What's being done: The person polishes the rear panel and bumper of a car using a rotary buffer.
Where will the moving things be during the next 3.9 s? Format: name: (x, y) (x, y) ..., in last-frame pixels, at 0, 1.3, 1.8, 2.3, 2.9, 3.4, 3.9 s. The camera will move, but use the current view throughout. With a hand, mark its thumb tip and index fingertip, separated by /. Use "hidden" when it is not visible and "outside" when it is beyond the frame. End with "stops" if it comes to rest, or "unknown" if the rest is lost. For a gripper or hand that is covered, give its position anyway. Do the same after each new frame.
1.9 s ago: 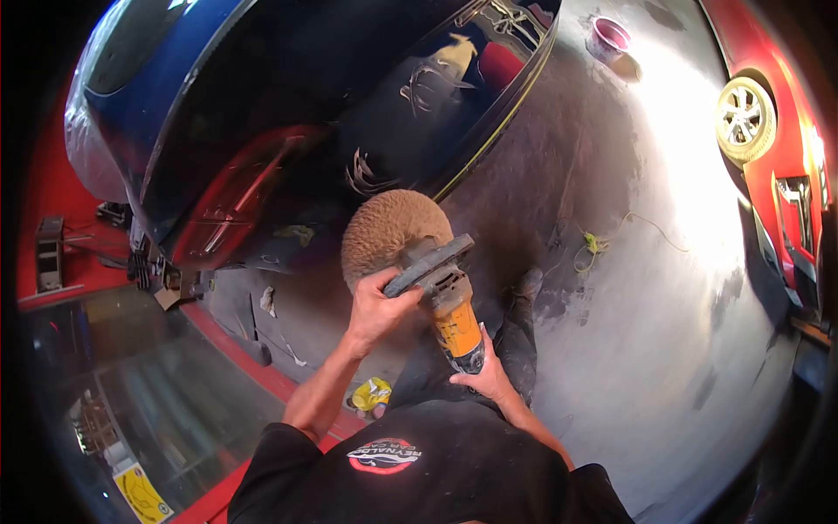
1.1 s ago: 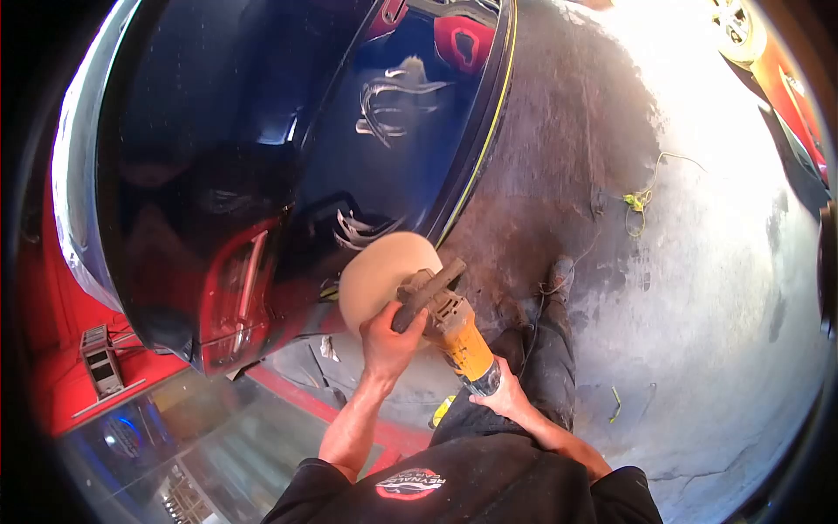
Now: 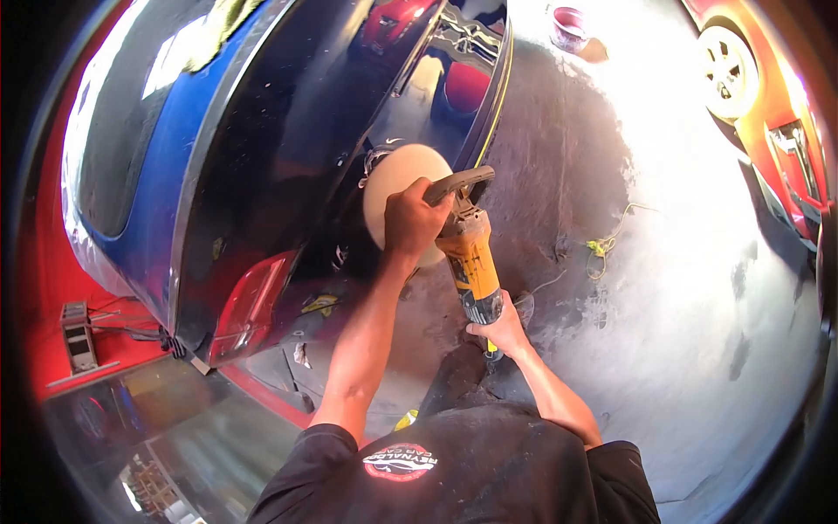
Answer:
yellow rotary buffer with wool pad: (458, 233) (365, 357) (378, 324) (371, 348) (384, 347) (406, 319) (410, 336)
left hand: (450, 194)/(436, 195) (352, 363)/(341, 361) (354, 337)/(339, 338) (359, 358)/(346, 360) (382, 354)/(375, 350) (406, 327)/(399, 318) (406, 347)/(404, 343)
right hand: (468, 328)/(488, 293) (384, 420)/(403, 392) (402, 391)/(425, 360) (392, 412)/(410, 382) (392, 414)/(408, 388) (402, 390)/(420, 364) (401, 402)/(417, 377)

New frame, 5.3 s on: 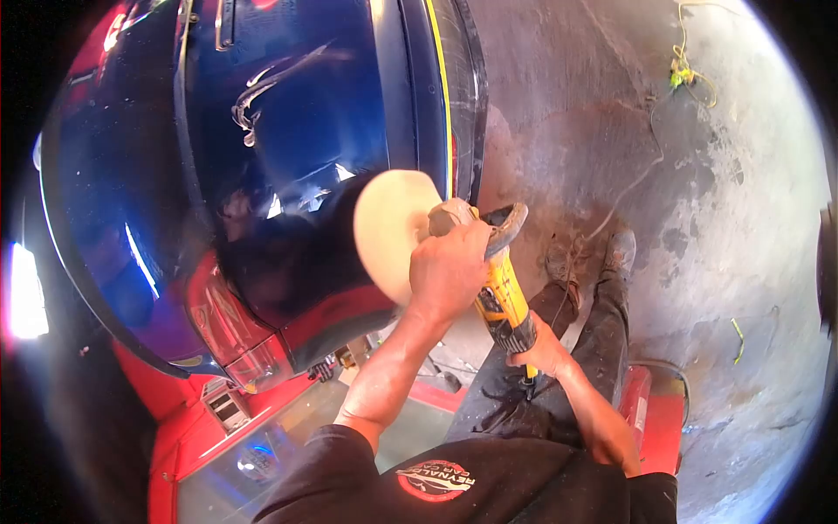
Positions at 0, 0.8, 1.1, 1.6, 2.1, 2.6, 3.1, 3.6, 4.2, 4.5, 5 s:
yellow rotary buffer with wool pad: (474, 255) (477, 149) (486, 187) (470, 67) (473, 167) outside (470, 204) (405, 54) (393, 139) (364, 67) (317, 18)
left hand: (478, 251)/(479, 236) (480, 123)/(474, 100) (508, 154)/(505, 144) (483, 12)/(479, 12) (483, 131)/(473, 121) outside (469, 189)/(474, 171) (372, 27)/(351, 23) (346, 151)/(325, 147) (319, 63)/(295, 64) (281, 4)/outside
right hand: (506, 360)/(512, 315) (510, 280)/(515, 233) (513, 325)/(509, 281) (502, 204)/(500, 171) (508, 311)/(511, 266) (493, 123)/(490, 92) (511, 336)/(521, 290) (492, 207)/(512, 151) (488, 284)/(509, 223) (486, 219)/(501, 152) (445, 122)/(448, 70)

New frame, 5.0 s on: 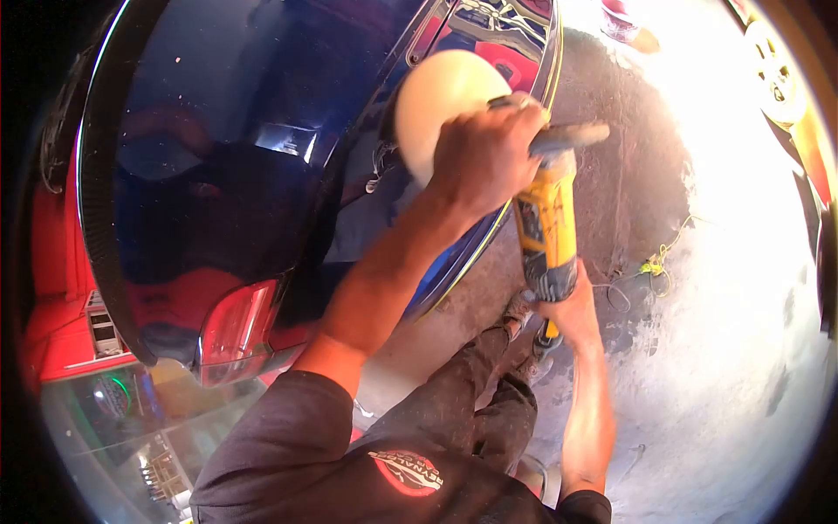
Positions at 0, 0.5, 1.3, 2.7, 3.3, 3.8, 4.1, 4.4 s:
yellow rotary buffer with wool pad: (526, 164) (480, 264) (502, 196) (458, 263) (507, 185) (431, 346) (465, 314) (524, 157)
left hand: (536, 145)/(542, 123) (482, 280)/(460, 290) (479, 194)/(468, 199) (441, 304)/(421, 309) (536, 176)/(517, 160) (426, 380)/(418, 387) (470, 335)/(466, 334) (553, 126)/(548, 108)
right hand: (534, 304)/(553, 264) (497, 377)/(523, 333) (527, 313)/(553, 267) (507, 354)/(531, 303) (517, 315)/(534, 272) (461, 424)/(479, 389) (473, 413)/(493, 376) (528, 295)/(539, 257)

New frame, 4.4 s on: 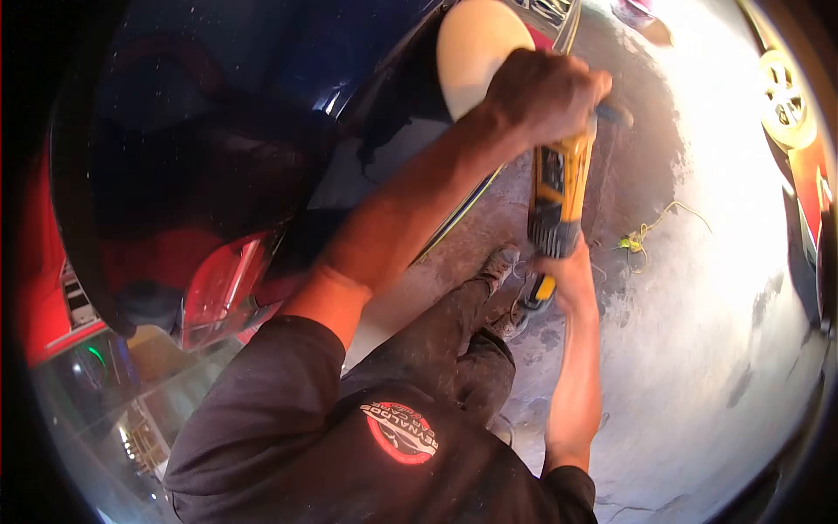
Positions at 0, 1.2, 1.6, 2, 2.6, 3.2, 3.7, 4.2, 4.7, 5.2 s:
yellow rotary buffer with wool pad: (550, 128) (397, 358) (464, 286) (551, 149) (541, 184) (601, 112) (618, 82) (636, 3) outside outside
left hand: (589, 107)/(588, 89) (394, 376)/(393, 374) (471, 291)/(471, 285) (577, 120)/(577, 111) (575, 175)/(559, 175) (614, 83)/(601, 79) (630, 59)/(622, 59) outside outside outside
right hand: (532, 261)/(545, 225) (390, 418)/(406, 393) (441, 379)/(463, 346) (522, 290)/(544, 252) (540, 316)/(555, 270) (599, 247)/(608, 207) (650, 210)/(649, 172) (688, 106)/(676, 85) (703, 85)/(685, 65) (696, 43)/(679, 33)

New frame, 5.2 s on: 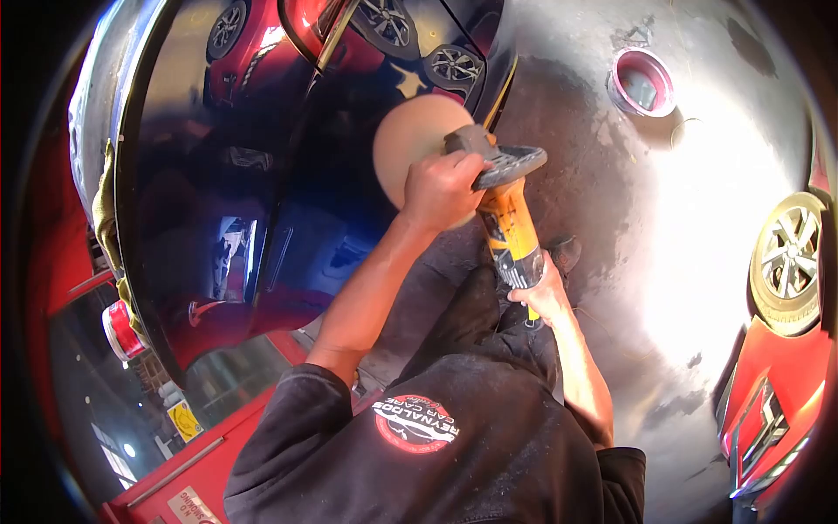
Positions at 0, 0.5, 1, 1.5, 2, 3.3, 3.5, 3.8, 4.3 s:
yellow rotary buffer with wool pad: (487, 183) (461, 222) (483, 165) (504, 95) (499, 108) (495, 111) (492, 85) (495, 46) (424, 214)
left hand: (484, 177)/(479, 173) (453, 227)/(440, 232) (480, 154)/(477, 148) (507, 70)/(490, 72) (498, 92)/(489, 89) (502, 97)/(491, 96) (503, 70)/(491, 63) (509, 17)/(487, 6) (391, 235)/(389, 227)
right hand: (510, 294)/(526, 254) (491, 326)/(505, 287) (494, 276)/(513, 238) (532, 227)/(545, 185) (545, 242)/(554, 193) (546, 244)/(548, 199) (545, 222)/(550, 173) (538, 180)/(544, 136) (460, 305)/(476, 263)

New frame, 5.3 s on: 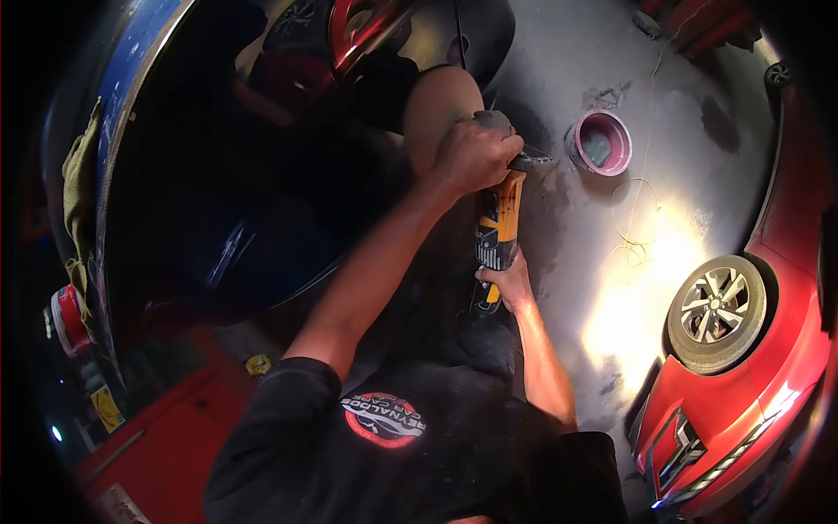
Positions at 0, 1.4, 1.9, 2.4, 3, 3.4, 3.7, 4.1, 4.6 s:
yellow rotary buffer with wool pad: (495, 173) (485, 213) (502, 207) (494, 217) (468, 243) (508, 202) (509, 204) (531, 173) (485, 221)
left hand: (509, 157)/(509, 152) (495, 212)/(502, 206) (534, 192)/(534, 192) (526, 201)/(525, 201) (500, 228)/(498, 230) (537, 181)/(534, 181) (537, 187)/(534, 187) (555, 154)/(552, 155) (513, 205)/(512, 204)
right hand: (478, 276)/(495, 242) (473, 309)/(484, 277) (478, 287)/(480, 259) (474, 300)/(476, 270) (446, 319)/(445, 289) (484, 271)/(483, 254) (490, 282)/(488, 266) (511, 245)/(510, 234) (467, 299)/(469, 282)

